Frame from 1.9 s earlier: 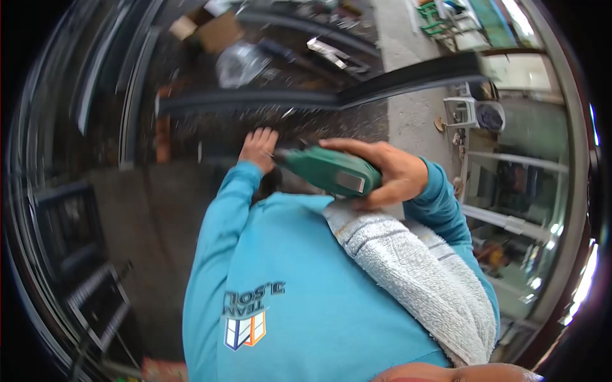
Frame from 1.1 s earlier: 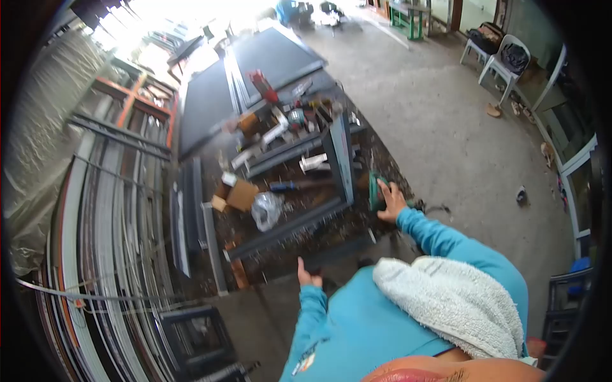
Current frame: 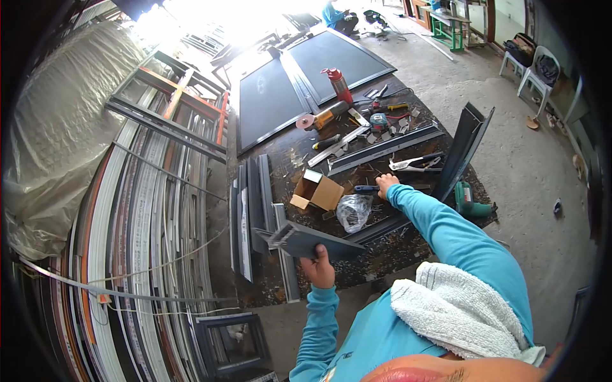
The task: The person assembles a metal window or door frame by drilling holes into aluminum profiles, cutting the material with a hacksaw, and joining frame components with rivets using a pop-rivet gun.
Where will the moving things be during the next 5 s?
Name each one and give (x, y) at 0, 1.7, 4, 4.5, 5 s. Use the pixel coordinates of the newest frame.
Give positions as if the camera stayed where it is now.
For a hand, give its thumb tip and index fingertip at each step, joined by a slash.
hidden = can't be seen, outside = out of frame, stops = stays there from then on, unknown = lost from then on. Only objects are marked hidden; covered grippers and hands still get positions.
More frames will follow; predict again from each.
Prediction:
dark gray aluminum profile: (311, 243) (328, 212) (359, 215) (360, 219) (346, 224)
flat metal file with blue-black handle: (384, 188) (286, 113) (322, 121) (329, 115) (388, 143)
left hand: (318, 247)/(309, 238) (314, 183)/(318, 181) (354, 202)/(347, 194) (355, 205)/(346, 196) (336, 211)/(333, 204)
right hand: (379, 192)/(378, 183) (233, 57)/(235, 62) (275, 61)/(275, 59) (297, 105)/(298, 102) (351, 139)/(350, 140)

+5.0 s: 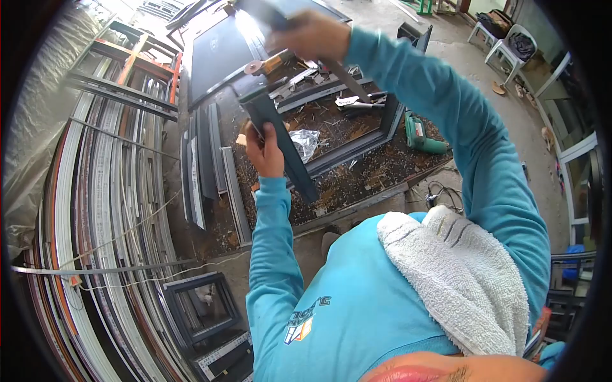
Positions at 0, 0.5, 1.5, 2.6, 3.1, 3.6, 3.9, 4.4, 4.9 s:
dark gray aluminum profile: (279, 139) (322, 186) (296, 196) (274, 212) (254, 206) (244, 203) (262, 191) (252, 181) (246, 176)
flat metal file with blue-black handle: (311, 48) (355, 143) (388, 160) (355, 176) (381, 203) (304, 160) (290, 163) (348, 168) (347, 188)
left hand: (267, 124)/(265, 120) (332, 186)/(321, 168) (296, 181)/(292, 175) (278, 200)/(278, 193) (255, 192)/(255, 187) (153, 165)/(169, 153) (184, 152)/(193, 151) (254, 175)/(264, 172) (255, 173)/(261, 166)
right hand: (271, 44)/(274, 49) (359, 161)/(360, 155) (427, 162)/(397, 160) (396, 185)/(362, 173) (422, 185)/(389, 184) (329, 194)/(322, 191) (324, 200)/(317, 197) (376, 183)/(372, 186) (382, 195)/(382, 200)

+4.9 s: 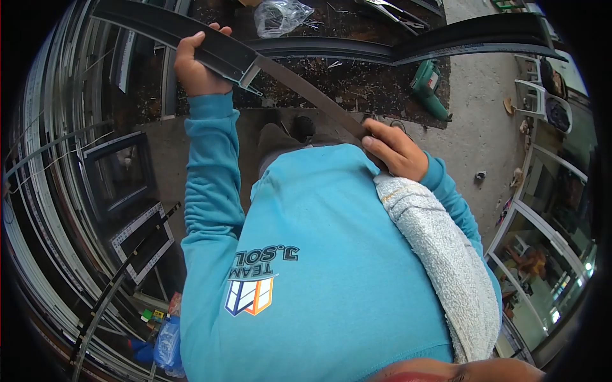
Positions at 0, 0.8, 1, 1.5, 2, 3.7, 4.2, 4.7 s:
dark gray aluminum profile: (180, 36) (178, 27) (175, 30) (157, 37) (163, 30) hidden (93, 25) (100, 29)
flat metal file with blue-black handle: (323, 103) (298, 97) (304, 92) (303, 91) (291, 95) hidden hidden hidden
left hand: (195, 35)/(209, 26) (204, 30)/(213, 24) (196, 36)/(208, 28) (180, 33)/(195, 26) (193, 27)/(204, 20) unknown
right hand: (366, 140)/(362, 145) (332, 131)/(331, 128) (340, 118)/(336, 115) (345, 124)/(341, 120) (328, 125)/(327, 122) unknown

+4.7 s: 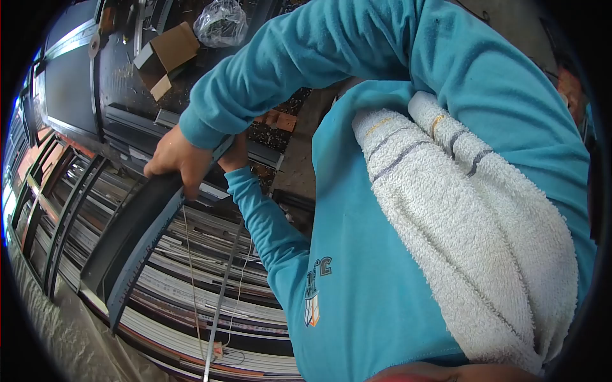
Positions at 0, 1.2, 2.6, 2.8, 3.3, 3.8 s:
dark gray aluminum profile: (148, 215) (164, 204) (225, 226) (221, 215) (199, 207) (183, 194)
left hand: (241, 122)/(226, 120) (237, 122)/(213, 121) (251, 117)/(225, 122) (250, 117)/(224, 122) (247, 120)/(222, 121) (245, 115)/(225, 114)
right hand: (193, 197)/(165, 184) outside outside (427, 9)/outside unknown

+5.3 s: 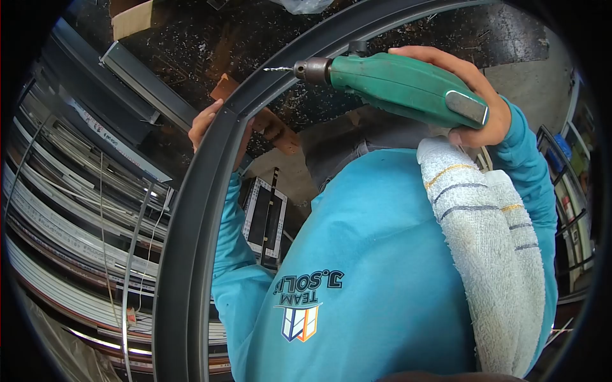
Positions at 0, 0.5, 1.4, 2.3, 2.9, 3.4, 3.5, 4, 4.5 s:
green electric drill: (402, 86) (369, 52) (356, 57) (359, 58) (357, 58) (359, 57) (357, 58) (325, 75) (313, 76)
dark gray aluminum profile: (189, 244) (190, 227) (191, 212) (186, 216) (182, 214) (186, 211) (187, 211) (193, 214) (191, 208)
left hand: (250, 118)/(213, 111) (251, 119)/(214, 112) (252, 117)/(217, 112) (254, 113)/(215, 110) (262, 123)/(208, 111) (251, 116)/(212, 109) (252, 116)/(212, 109) (250, 119)/(210, 111) (241, 111)/(211, 109)
right hand: (457, 138)/(403, 56) (427, 96)/(364, 29) (422, 93)/(350, 35) (421, 93)/(351, 36) (421, 91)/(347, 35) (423, 91)/(348, 37) (421, 92)/(346, 37) (394, 101)/(318, 60) (375, 102)/(306, 63)

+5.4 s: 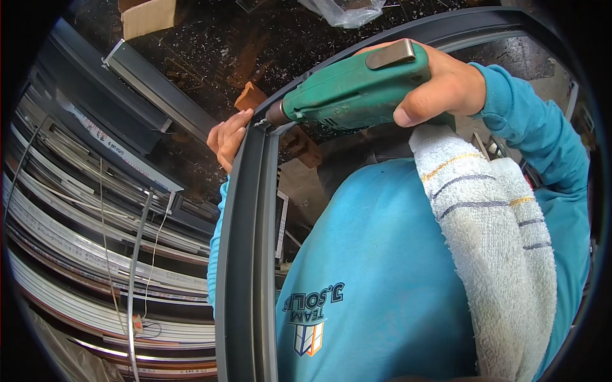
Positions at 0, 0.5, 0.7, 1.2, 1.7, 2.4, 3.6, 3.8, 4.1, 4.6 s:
green electric drill: (349, 91) (351, 97) (348, 95) (337, 80) (351, 92) (339, 87) (542, 177) (545, 121) (532, 60) hidden
dark gray aluminum profile: (247, 253) (246, 243) (245, 242) (245, 249) (252, 254) (248, 254) (241, 338) (246, 355) outside outside
left hand: (263, 131)/(241, 130) (267, 130)/(242, 129) (269, 131)/(244, 130) (265, 130)/(242, 130) (263, 121)/(239, 123) (265, 130)/(242, 129) (280, 137)/(253, 122) (277, 142)/(251, 119) (215, 81)/(216, 54) outside
right hand: (399, 120)/(363, 98) (415, 131)/(344, 85) (409, 134)/(344, 88) (383, 105)/(358, 93) (403, 128)/(349, 90) (393, 120)/(333, 87) (545, 234)/(542, 167) (527, 132)/(552, 118) (508, 60)/(545, 66) unknown

